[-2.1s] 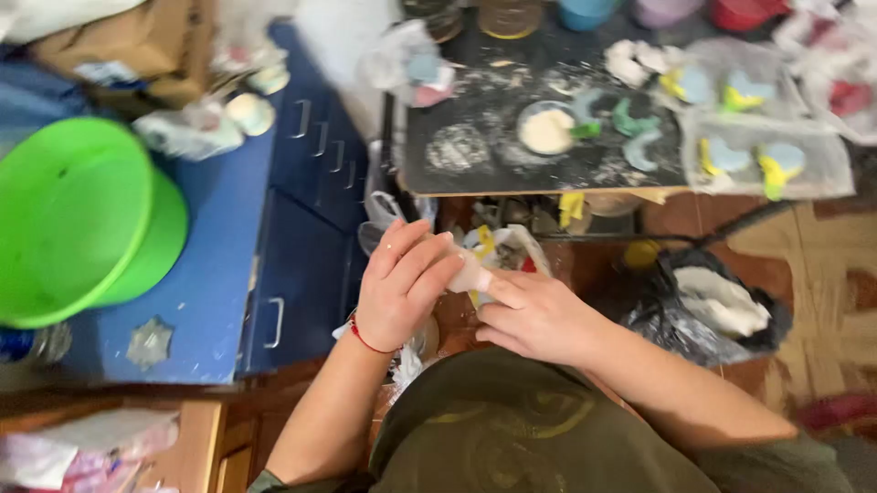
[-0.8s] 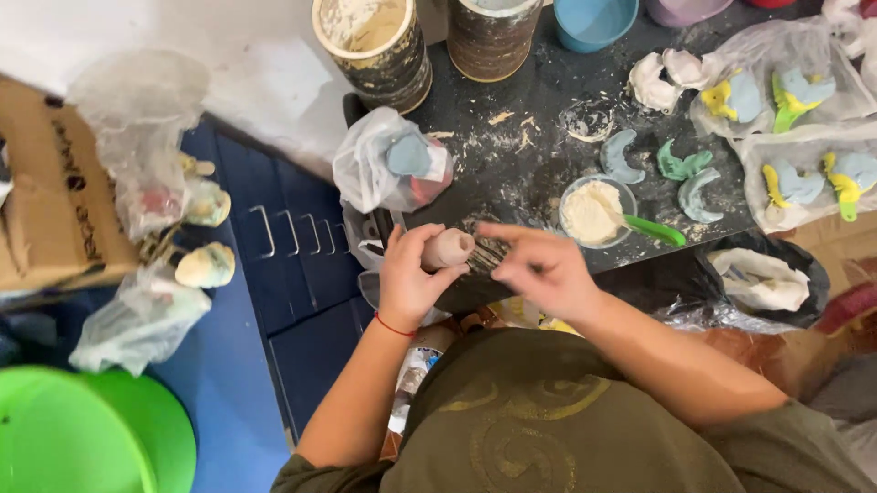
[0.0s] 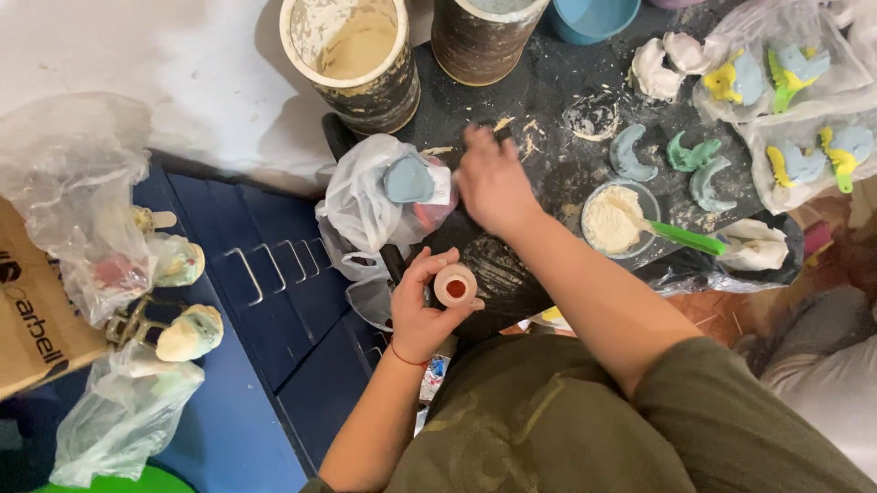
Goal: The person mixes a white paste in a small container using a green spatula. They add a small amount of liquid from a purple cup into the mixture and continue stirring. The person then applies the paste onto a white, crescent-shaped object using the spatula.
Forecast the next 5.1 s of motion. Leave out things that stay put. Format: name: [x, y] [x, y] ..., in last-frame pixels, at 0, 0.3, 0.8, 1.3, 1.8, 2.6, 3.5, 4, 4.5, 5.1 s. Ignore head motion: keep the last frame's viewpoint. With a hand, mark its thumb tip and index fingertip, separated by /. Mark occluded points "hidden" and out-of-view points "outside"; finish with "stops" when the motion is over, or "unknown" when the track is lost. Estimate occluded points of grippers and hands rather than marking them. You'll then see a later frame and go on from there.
small translucent plastic bottle: [455, 286] [454, 284] [457, 285] [461, 258] [521, 271] [497, 231] [459, 254] [457, 253] [460, 253] [499, 245]
left hand: [483, 299]/[446, 266] [482, 298]/[444, 266] [485, 302]/[447, 267] [482, 265]/[451, 237] [510, 255]/[530, 264] [523, 257]/[490, 211] [485, 272]/[449, 231] [484, 270]/[445, 232] [488, 271]/[449, 232] [499, 249]/[498, 223]
right hand: [456, 178]/[468, 169] [458, 180]/[465, 168] [473, 166]/[480, 157] [530, 291]/[527, 276] [522, 310]/[527, 301] [597, 220]/[586, 237] [522, 125]/[564, 122] [505, 140]/[541, 130] [513, 127]/[544, 119] [533, 299]/[536, 292]

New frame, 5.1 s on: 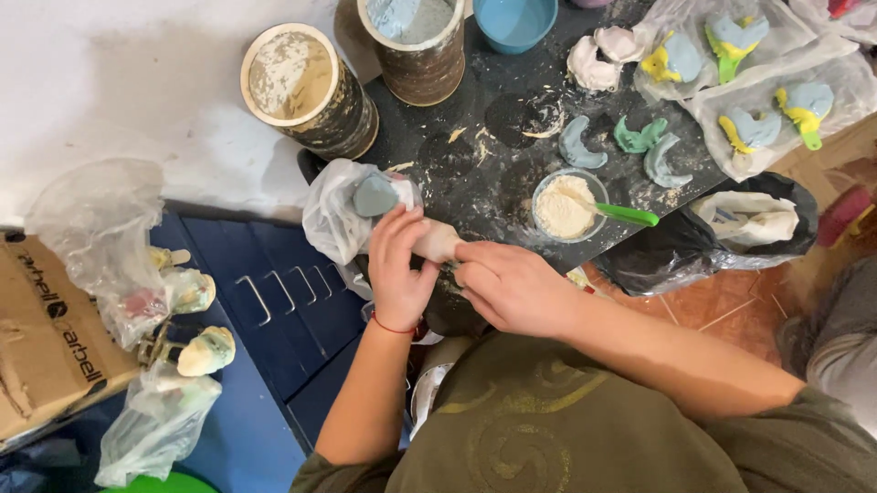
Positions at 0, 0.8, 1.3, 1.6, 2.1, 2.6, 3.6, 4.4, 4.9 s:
small translucent plastic bottle: [436, 241] [443, 230] [417, 258] [411, 257] [410, 255] [409, 258] outside outside outside
left hand: [441, 245]/[427, 222] [446, 243]/[440, 212] [441, 266]/[407, 237] [434, 265]/[398, 239] [432, 265]/[396, 238] [433, 270]/[392, 244] outside outside outside
right hand: [465, 285]/[467, 278] [462, 289]/[489, 285] [456, 214]/[483, 201] [446, 201]/[482, 190] [457, 214]/[494, 199] [443, 235]/[473, 214] [571, 349]/[549, 333] unknown

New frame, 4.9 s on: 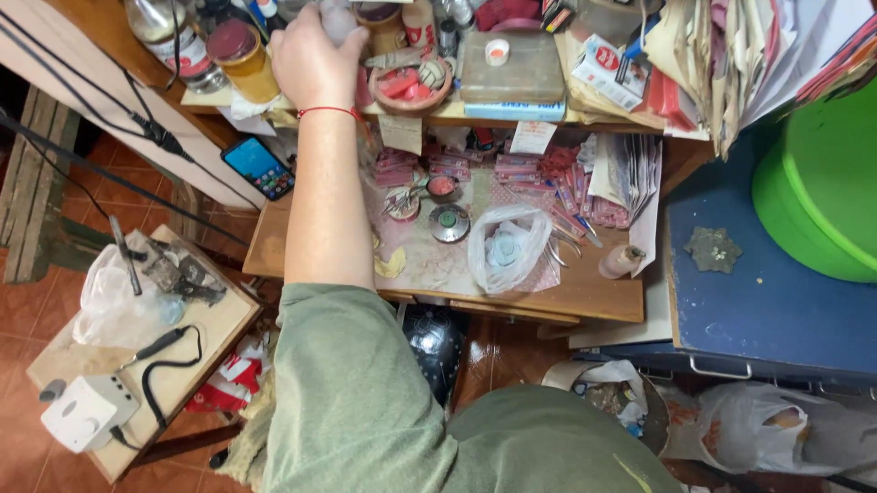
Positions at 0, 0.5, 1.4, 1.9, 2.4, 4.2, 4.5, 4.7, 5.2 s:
pale yellow cloth: [249, 445] [249, 445] [371, 443] [285, 424] [210, 484] hidden hidden hidden hidden
left hand: [362, 32]/[320, 14] [323, 344]/[308, 329] [320, 426]/[338, 419] [190, 454]/[212, 438] outside unknown

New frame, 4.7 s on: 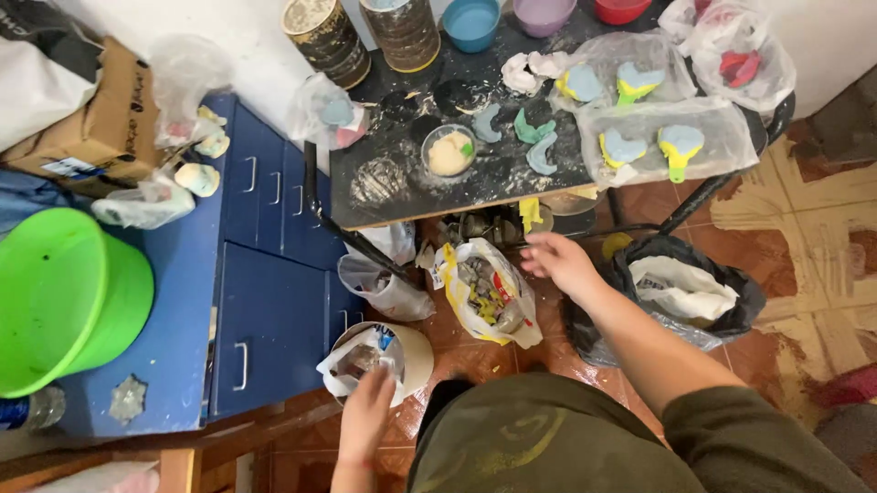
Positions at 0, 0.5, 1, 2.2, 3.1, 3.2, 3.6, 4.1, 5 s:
purple cup: [544, 14] [544, 14] [544, 14] [493, 115] [484, 117] [483, 116] [483, 114] [498, 102] [546, 28]
left hand: [390, 379]/[390, 367] [392, 136]/[418, 147] [391, 131]/[422, 144] [391, 209]/[412, 209] [379, 206]/[403, 205] [379, 207]/[403, 205] [376, 204]/[401, 203] [371, 204]/[396, 203] [378, 195]/[385, 189]
right hand: [534, 250]/[527, 239] [486, 137]/[478, 146] [541, 50]/[555, 37] [500, 135]/[508, 116] [492, 134]/[496, 120] [492, 133]/[495, 119] [490, 130]/[494, 117] [506, 121]/[515, 106] [507, 105]/[496, 62]

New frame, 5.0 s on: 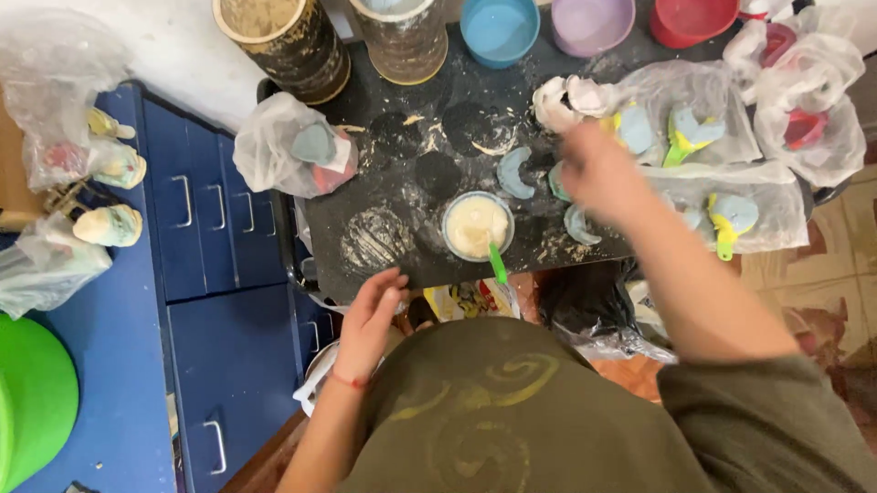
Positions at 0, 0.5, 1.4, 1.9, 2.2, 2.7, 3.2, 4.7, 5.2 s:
green-handled spatula: [496, 260] [521, 231] [508, 236] [506, 222] [504, 237] [511, 238] [504, 231] [509, 253] [509, 253]
purple cup: [592, 22] [592, 22] [592, 22] [592, 22] [592, 22] hidden hidden [599, 22] [552, 169]
left hand: [394, 293]/[397, 273] [483, 278]/[453, 198] [487, 274]/[459, 196] [488, 272]/[459, 198] [488, 269]/[461, 199] [489, 270]/[461, 199] [489, 271]/[460, 198] [417, 332]/[384, 290] [443, 333]/[422, 282]
right hand: [559, 180]/[549, 123] [508, 237]/[501, 225] [491, 245]/[483, 237] [488, 230]/[481, 223] [486, 242]/[479, 236] [495, 243]/[487, 237] [485, 234]/[476, 229] [598, 65]/[613, 57] [566, 211]/[585, 200]

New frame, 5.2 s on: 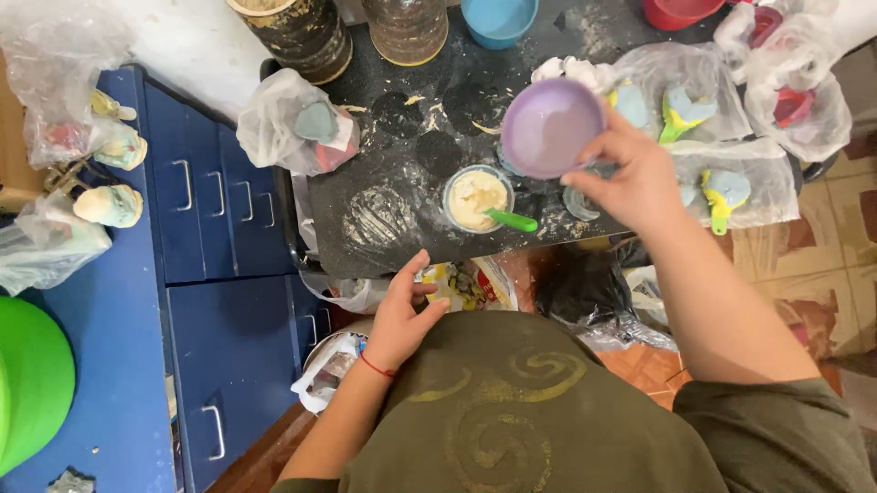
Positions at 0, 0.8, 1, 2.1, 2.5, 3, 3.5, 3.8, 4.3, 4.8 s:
purple cup: [552, 129] [530, 169] [530, 171] [537, 162] [592, 30] [583, 0] [577, 29] stops
left hand: [445, 302]/[424, 253] [450, 308]/[430, 255] [450, 306]/[430, 256] [448, 303]/[428, 252] [427, 297]/[405, 253] [416, 285]/[393, 248] [487, 239]/[457, 165] stops
right hand: [565, 175]/[583, 162] [550, 210]/[562, 196] [550, 211]/[564, 198] [558, 202]/[572, 192] [591, 77]/[614, 70] [591, 48]/[608, 15] [495, 218]/[486, 202] [489, 210]/[483, 199] [479, 220]/[466, 217] [489, 209]/[484, 206]

